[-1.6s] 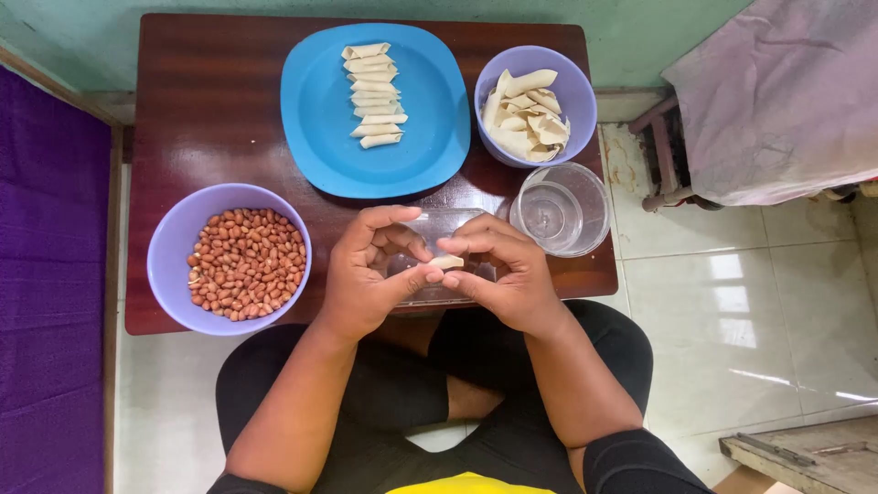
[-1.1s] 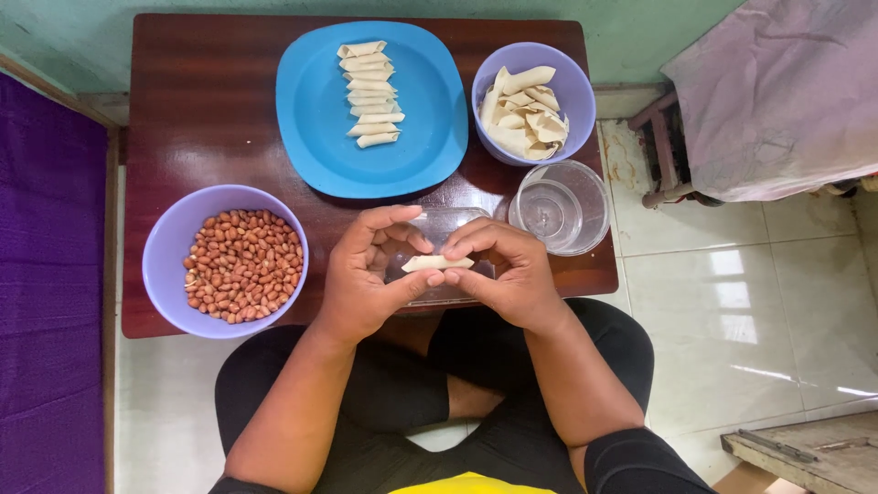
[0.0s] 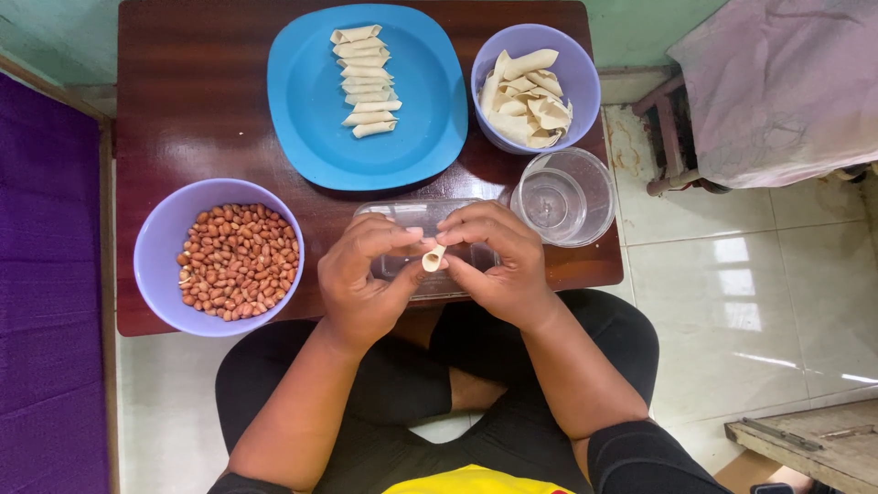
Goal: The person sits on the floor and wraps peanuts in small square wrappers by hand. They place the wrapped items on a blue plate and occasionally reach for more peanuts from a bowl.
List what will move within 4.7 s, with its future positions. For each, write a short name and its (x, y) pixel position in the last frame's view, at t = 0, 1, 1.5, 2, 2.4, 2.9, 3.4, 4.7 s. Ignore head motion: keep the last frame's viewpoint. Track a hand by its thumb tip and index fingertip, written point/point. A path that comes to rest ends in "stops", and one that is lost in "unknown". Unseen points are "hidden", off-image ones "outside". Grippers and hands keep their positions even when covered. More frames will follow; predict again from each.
left hand: (445, 255)/(420, 233) (444, 250)/(434, 231) (442, 252)/(444, 232) stops

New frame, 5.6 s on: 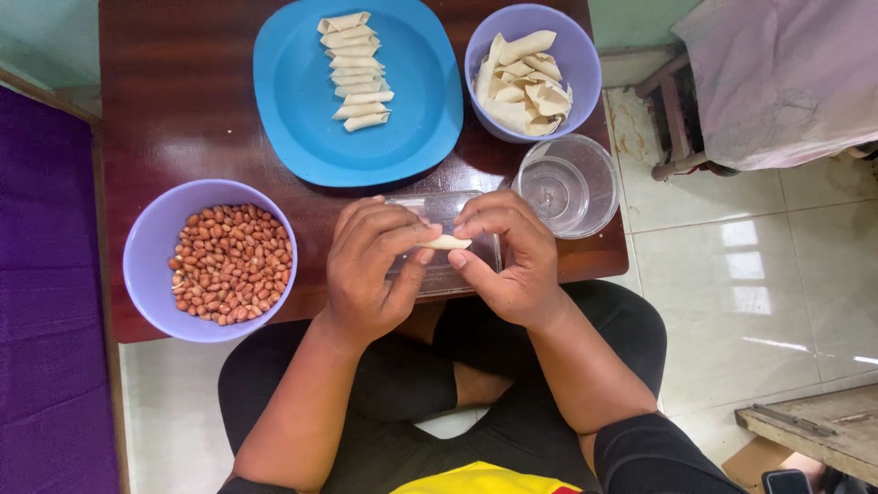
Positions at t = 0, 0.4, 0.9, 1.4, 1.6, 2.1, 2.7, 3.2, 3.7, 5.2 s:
right hand: (448, 249)/(458, 235) (446, 244)/(459, 223) (443, 243)/(446, 233) (441, 243)/(444, 234) (441, 243)/(446, 233) (444, 240)/(447, 231) (439, 242)/(440, 229) (440, 238)/(439, 221) (440, 238)/(441, 220) (441, 250)/(447, 234)

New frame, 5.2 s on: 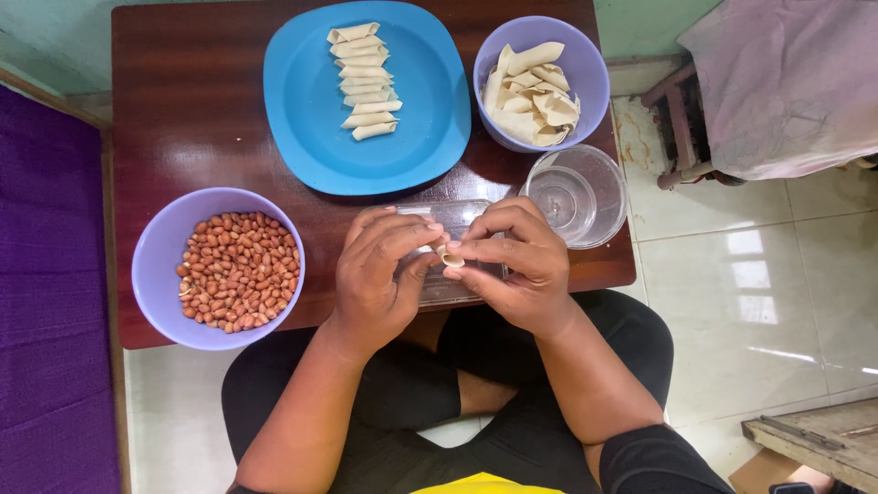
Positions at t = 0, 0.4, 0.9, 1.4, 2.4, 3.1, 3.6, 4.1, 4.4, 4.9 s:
left hand: (439, 248)/(440, 225) (440, 251)/(437, 226) (439, 250)/(436, 225) (441, 252)/(437, 227) (441, 252)/(437, 227) (444, 253)/(438, 228) (444, 255)/(440, 228) (442, 267)/(428, 234) (442, 268)/(421, 225) (447, 276)/(425, 232)

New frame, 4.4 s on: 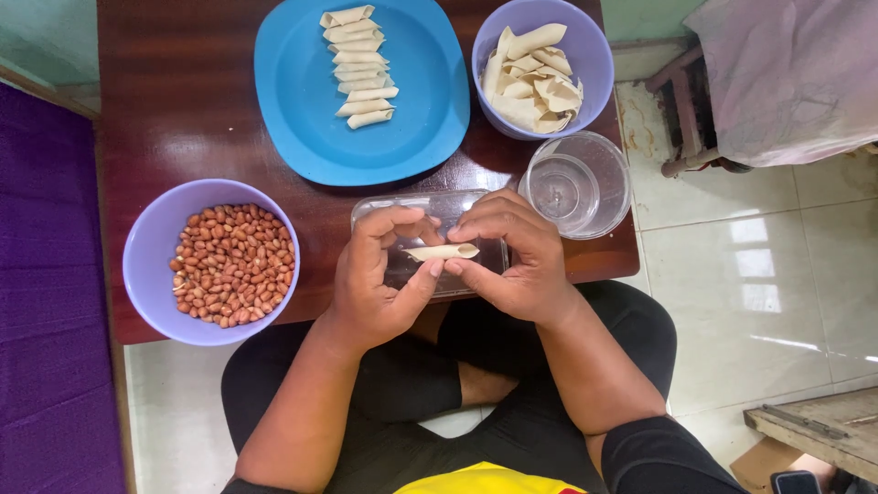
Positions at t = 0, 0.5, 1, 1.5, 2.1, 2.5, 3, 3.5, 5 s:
rolled white wrapper: (442, 252) (439, 250) (441, 249) (440, 244) (431, 228) (423, 210) (390, 160) (371, 151) (375, 152)
left hand: (441, 260)/(419, 215) (447, 268)/(424, 222) (445, 258)/(441, 238) (438, 247)/(439, 233) (366, 219)/(380, 151) (365, 176)/(362, 118) (365, 173)/(352, 111) (378, 194)/(344, 114) (378, 191)/(356, 119)
right hand: (442, 258)/(452, 236) (445, 253)/(448, 241) (446, 251)/(449, 237) (444, 248)/(452, 234) (451, 234)/(457, 227) (441, 212)/(449, 201) (409, 161)/(407, 153) (388, 148)/(385, 138) (389, 147)/(386, 138)

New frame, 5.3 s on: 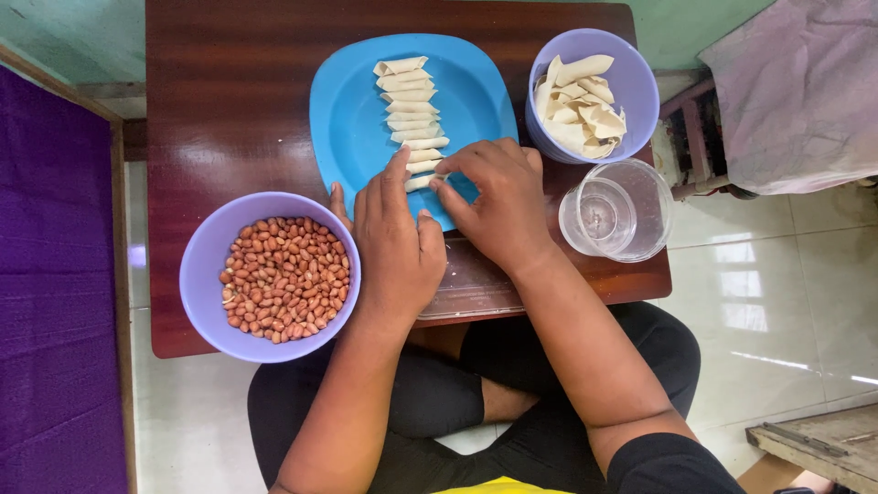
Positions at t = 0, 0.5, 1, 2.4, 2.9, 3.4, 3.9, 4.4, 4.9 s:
left hand: (423, 219)/(406, 150) (422, 219)/(407, 152) (423, 217)/(411, 152) (414, 208)/(414, 161) (412, 207)/(418, 163) (415, 208)/(418, 164) (418, 209)/(418, 163) (422, 207)/(417, 163) (432, 208)/(424, 170)
right hand: (437, 180)/(439, 169) (439, 183)/(442, 171) (437, 178)/(442, 161) (439, 179)/(436, 155) (437, 176)/(436, 158) (436, 174)/(436, 158) (434, 173)/(437, 159) (446, 180)/(439, 180) (557, 312)/(561, 305)

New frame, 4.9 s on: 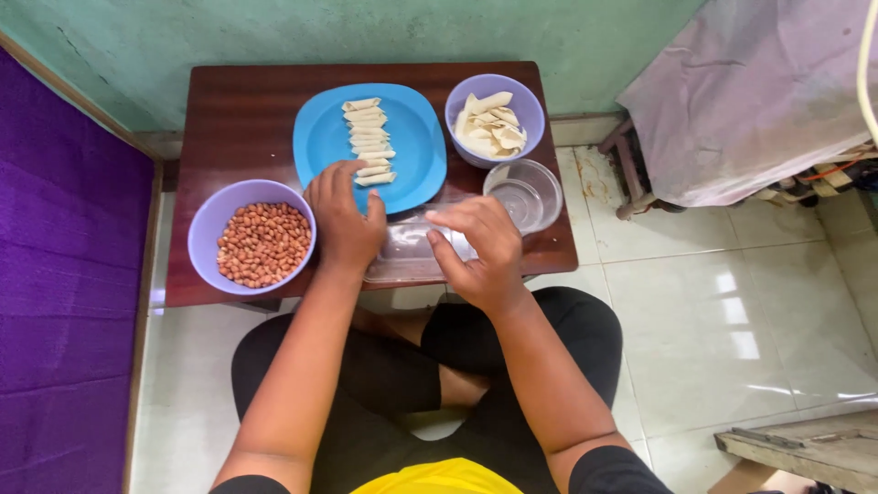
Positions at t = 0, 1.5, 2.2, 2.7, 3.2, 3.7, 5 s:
handful of peanuts: hidden hidden (259, 232) (286, 246) (288, 246) (284, 240) (267, 230)
left hand: (376, 196)/(367, 165) (306, 306)/(279, 270) (249, 259)/(235, 203) (281, 267)/(263, 216) (276, 245)/(268, 213) (266, 247)/(263, 222) (261, 237)/(254, 222)
right hand: (429, 225)/(425, 215) (395, 299)/(392, 249) (279, 253)/(259, 195) (291, 263)/(278, 198) (291, 241)/(285, 212) (294, 244)/(289, 214) (280, 235)/(267, 215)

